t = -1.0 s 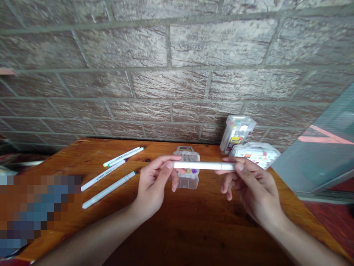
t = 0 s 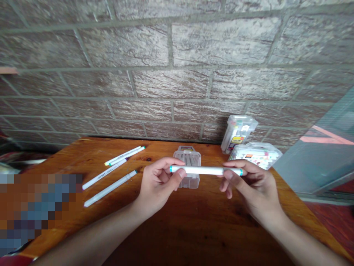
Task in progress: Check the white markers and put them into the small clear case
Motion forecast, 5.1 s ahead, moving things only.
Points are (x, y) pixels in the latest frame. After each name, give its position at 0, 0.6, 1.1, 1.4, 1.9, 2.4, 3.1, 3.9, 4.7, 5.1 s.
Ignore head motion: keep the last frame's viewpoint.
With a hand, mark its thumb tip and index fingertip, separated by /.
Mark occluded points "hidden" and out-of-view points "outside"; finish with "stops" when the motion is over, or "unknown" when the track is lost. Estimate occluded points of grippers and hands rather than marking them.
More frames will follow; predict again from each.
white marker with teal ends: (206, 171) (207, 173) (205, 174) (205, 174) (205, 174) (205, 172) (204, 167) (203, 164) stops
left hand: (186, 168)/(184, 167) (191, 174)/(186, 168) (188, 171)/(187, 170) (192, 174)/(187, 173) (189, 173)/(187, 171) (187, 172)/(187, 169) (180, 165)/(184, 162) (173, 160)/(181, 155) (171, 159)/(181, 154) (170, 160)/(181, 155)
right hand: (224, 170)/(223, 166) (220, 176)/(222, 171) (222, 173)/(221, 171) (220, 173)/(221, 170) (218, 177)/(220, 171) (223, 172)/(221, 169) (228, 166)/(224, 163) (234, 163)/(226, 159) stops

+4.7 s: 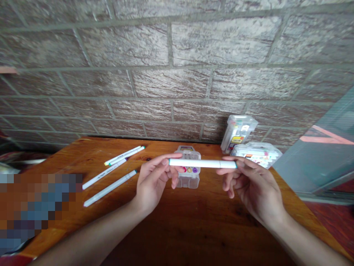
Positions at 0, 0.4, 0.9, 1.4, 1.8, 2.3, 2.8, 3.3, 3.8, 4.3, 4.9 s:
left hand: (170, 159)/(181, 154) (170, 160)/(180, 155) (175, 162)/(182, 157) (188, 171)/(185, 166) (189, 173)/(186, 168) (189, 172)/(189, 168) (190, 171)/(188, 168) (186, 168)/(186, 166) (177, 162)/(182, 159) (172, 160)/(181, 155) (170, 158)/(181, 154)
right hand: (236, 161)/(226, 158) (235, 161)/(226, 159) (233, 163)/(223, 161) (219, 171)/(222, 166) (218, 174)/(222, 169) (221, 171)/(219, 167) (219, 173)/(219, 167) (223, 170)/(220, 166) (231, 164)/(222, 162) (233, 163)/(223, 160) (235, 163)/(224, 159)

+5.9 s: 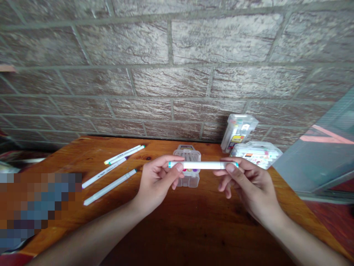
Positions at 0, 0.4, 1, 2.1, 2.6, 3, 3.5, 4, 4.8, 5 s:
left hand: (184, 164)/(185, 161) (190, 171)/(185, 167) (186, 168)/(186, 165) (187, 166)/(185, 166) (188, 168)/(186, 166) (185, 164)/(185, 163) (179, 161)/(179, 160) (174, 156)/(180, 155) (171, 155)/(179, 152) (171, 155)/(179, 151)
right hand: (227, 165)/(221, 162) (218, 173)/(220, 169) (222, 168)/(220, 168) (220, 171)/(219, 171) (218, 172)/(219, 169) (221, 170)/(220, 168) (225, 166)/(223, 163) (231, 163)/(224, 161) (235, 161)/(226, 157) (236, 160)/(225, 156)

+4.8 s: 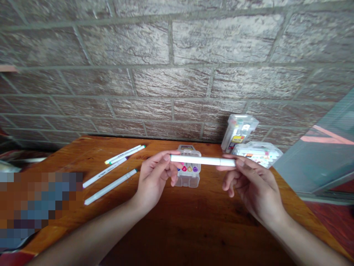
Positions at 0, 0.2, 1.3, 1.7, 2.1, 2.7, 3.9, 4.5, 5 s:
white marker with teal ends: (203, 160) (203, 160) (205, 164) (205, 167) (205, 170) (205, 170) (204, 169) (204, 164) (204, 163)
left hand: (172, 155)/(180, 152) (172, 155)/(180, 152) (179, 160)/(183, 159) (187, 167)/(183, 166) (189, 171)/(184, 169) (188, 171)/(184, 168) (188, 168)/(183, 167) (179, 161)/(184, 159) (174, 157)/(181, 155)
right hand: (235, 161)/(226, 157) (236, 161)/(226, 156) (235, 161)/(229, 163) (223, 169)/(225, 166) (221, 170)/(225, 167) (220, 173)/(224, 168) (221, 171)/(224, 169) (229, 165)/(226, 162) (235, 162)/(225, 158)

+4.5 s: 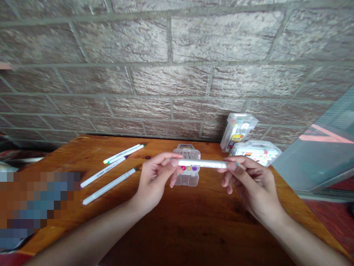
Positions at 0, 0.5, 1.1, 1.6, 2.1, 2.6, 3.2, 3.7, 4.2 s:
left hand: (178, 160)/(183, 158) (173, 156)/(181, 154) (171, 155)/(180, 153) (170, 156)/(179, 152) (177, 159)/(181, 154) (187, 166)/(180, 164) (187, 168)/(182, 167) (189, 169)/(182, 168) (190, 169)/(183, 168)
right hand: (229, 163)/(225, 161) (234, 161)/(225, 157) (236, 160)/(225, 154) (237, 158)/(226, 156) (234, 160)/(225, 157) (222, 168)/(223, 163) (221, 170)/(224, 168) (220, 171)/(224, 168) (219, 172)/(224, 168)

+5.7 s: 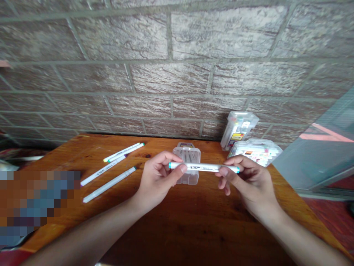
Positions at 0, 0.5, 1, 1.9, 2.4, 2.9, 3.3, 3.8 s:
white marker with teal ends: (204, 168) (204, 165) (203, 161) stops
left hand: (188, 165)/(182, 165) (183, 162)/(183, 161) (176, 157)/(181, 155) (171, 153)/(180, 151) stops
right hand: (219, 169)/(224, 168) (223, 166)/(225, 164) (227, 163)/(224, 160) (235, 159)/(225, 153) stops

